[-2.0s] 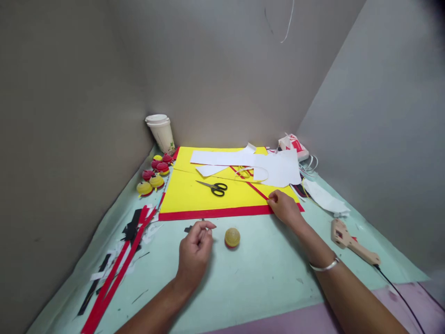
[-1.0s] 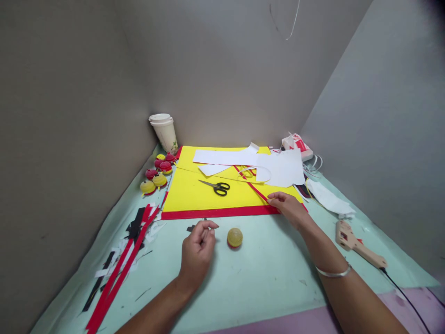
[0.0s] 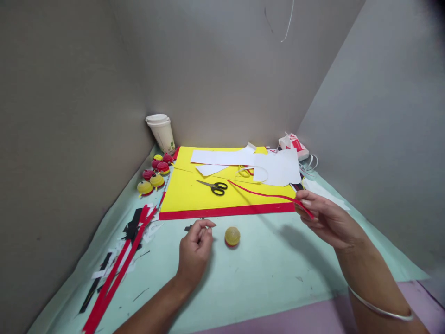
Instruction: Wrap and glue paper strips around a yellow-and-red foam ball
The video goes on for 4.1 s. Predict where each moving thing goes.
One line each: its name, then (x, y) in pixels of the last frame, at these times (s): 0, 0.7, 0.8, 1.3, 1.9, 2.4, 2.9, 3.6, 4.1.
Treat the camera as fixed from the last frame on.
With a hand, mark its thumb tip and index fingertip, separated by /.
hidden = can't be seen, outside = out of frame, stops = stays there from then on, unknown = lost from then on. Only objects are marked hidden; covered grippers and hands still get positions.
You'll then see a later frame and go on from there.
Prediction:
thin red paper strip: (271, 195) (278, 192) (281, 189) (296, 186) (333, 188) (335, 171) (310, 174) (224, 152) (222, 175)
right hand: (301, 203)/(298, 200) (317, 197)/(312, 192) (317, 197)/(314, 192) (335, 197)/(336, 193) (401, 199)/(404, 192) (376, 198)/(389, 190) (340, 186)/(349, 178) (244, 168)/(242, 167) (246, 186)/(242, 180)

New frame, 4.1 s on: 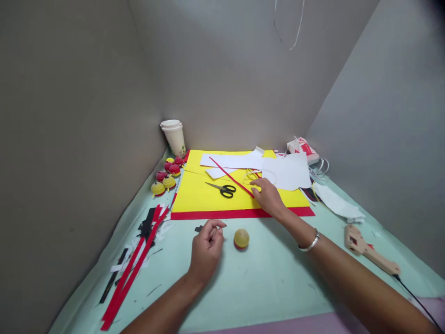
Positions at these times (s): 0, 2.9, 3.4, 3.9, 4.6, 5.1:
large white paper sheet: (287, 172) hidden (296, 132) (260, 149) (254, 161) (254, 161)

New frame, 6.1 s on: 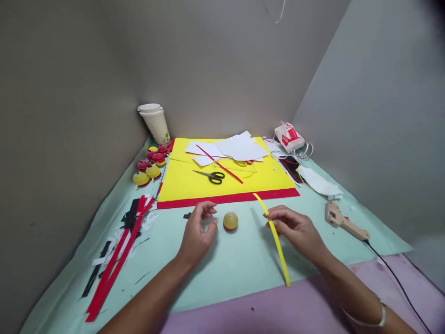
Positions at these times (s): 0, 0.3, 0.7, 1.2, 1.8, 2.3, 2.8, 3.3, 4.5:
yellow paper strip with white back: (276, 238) (275, 255) (280, 263) (283, 273) stops
yellow ball half: (230, 220) (230, 220) (230, 220) (232, 220) (232, 220) (231, 219) (224, 209) (232, 219) (235, 222)
red ball half: (230, 229) (230, 229) (230, 229) (232, 230) (232, 230) (231, 229) (231, 216) (232, 228) (221, 213)
left hand: (216, 219)/(215, 208) (228, 230)/(225, 208) (232, 232)/(227, 207) (233, 232)/(228, 207) (233, 231)/(228, 208) (234, 230)/(228, 207) (229, 220)/(224, 203) (236, 230)/(229, 208) (227, 220)/(217, 200)
right hand: (273, 221)/(269, 220) (267, 228)/(261, 230) (258, 226)/(256, 221) (239, 230)/(234, 211) (237, 231)/(233, 212) (238, 229)/(234, 211) (243, 222)/(240, 209) (235, 233)/(234, 210) (238, 230)/(236, 215)

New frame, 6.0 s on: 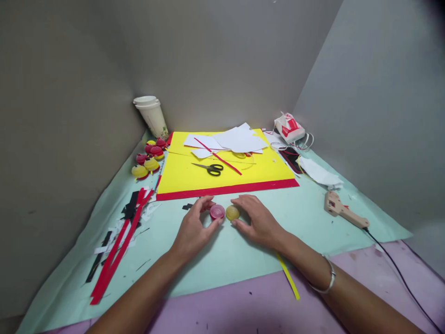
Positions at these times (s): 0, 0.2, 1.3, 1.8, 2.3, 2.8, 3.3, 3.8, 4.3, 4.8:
yellow paper strip with white back: (280, 259) (280, 259) (280, 259) (280, 259) (280, 259) (280, 259) (252, 211) (270, 226) (276, 279) (265, 285)
red ball half: (217, 212) (218, 213) (229, 219) stops
left hand: (220, 218)/(214, 199) (221, 219)/(215, 200) (234, 221)/(229, 202) (234, 224)/(228, 202) (233, 223)/(228, 202) (232, 223)/(227, 201) (222, 219)/(223, 214) (267, 231)/(269, 228) (259, 230)/(264, 226) (266, 232)/(266, 238)
right hand: (235, 221)/(231, 203) (236, 219)/(230, 202) (236, 219)/(231, 204) (242, 222)/(231, 203) (239, 222)/(231, 203) (242, 216)/(236, 200) (253, 214)/(260, 216) (269, 229)/(269, 229) (289, 229)/(282, 216) (346, 214)/(345, 201)

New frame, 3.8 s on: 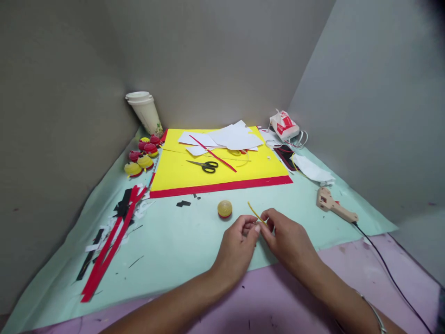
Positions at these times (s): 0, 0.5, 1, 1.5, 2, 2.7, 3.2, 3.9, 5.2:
yellow paper strip with white back: (263, 222) (267, 272) (258, 277) (237, 291) (232, 293) stops
beige hot glue gun: (333, 205) (333, 205) (331, 202) (316, 198) (286, 216) stops
left hand: (259, 227)/(261, 223) (252, 226)/(257, 222) (258, 228)/(259, 234) (256, 232)/(259, 233) (257, 241)/(258, 229) stops
right hand: (262, 225)/(262, 225) (281, 225)/(275, 212) (337, 209)/(337, 197) (312, 211)/(307, 204) (292, 231)/(278, 219) (288, 227)/(278, 221) (288, 229)/(276, 219) stops

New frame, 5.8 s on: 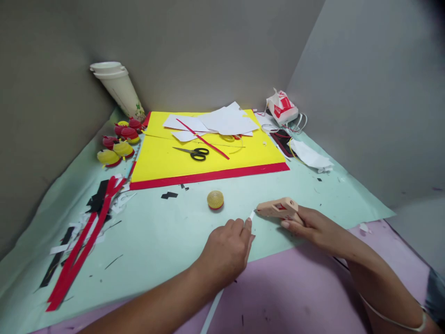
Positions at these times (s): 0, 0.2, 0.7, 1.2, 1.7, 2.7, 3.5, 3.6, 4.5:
yellow paper strip with white back: (219, 295) (219, 295) (219, 295) (220, 295) (219, 295) (219, 295) (220, 295) (220, 295) (208, 312)
beige hot glue gun: (280, 209) (280, 209) (280, 210) (281, 207) (281, 207) (281, 209) (302, 192) (302, 193) (304, 202)
left hand: (251, 236)/(252, 221) (251, 236)/(252, 221) (250, 236)/(252, 221) (251, 236)/(252, 221) (251, 236)/(252, 221) (251, 236)/(252, 222) (250, 236)/(252, 222) (250, 236)/(252, 222) (245, 233)/(240, 235)
right hand: (283, 224)/(270, 215) (284, 225)/(271, 215) (284, 224)/(274, 220) (283, 222)/(277, 220) (283, 221)/(280, 223) (283, 223)/(279, 223) (296, 209)/(287, 198) unknown

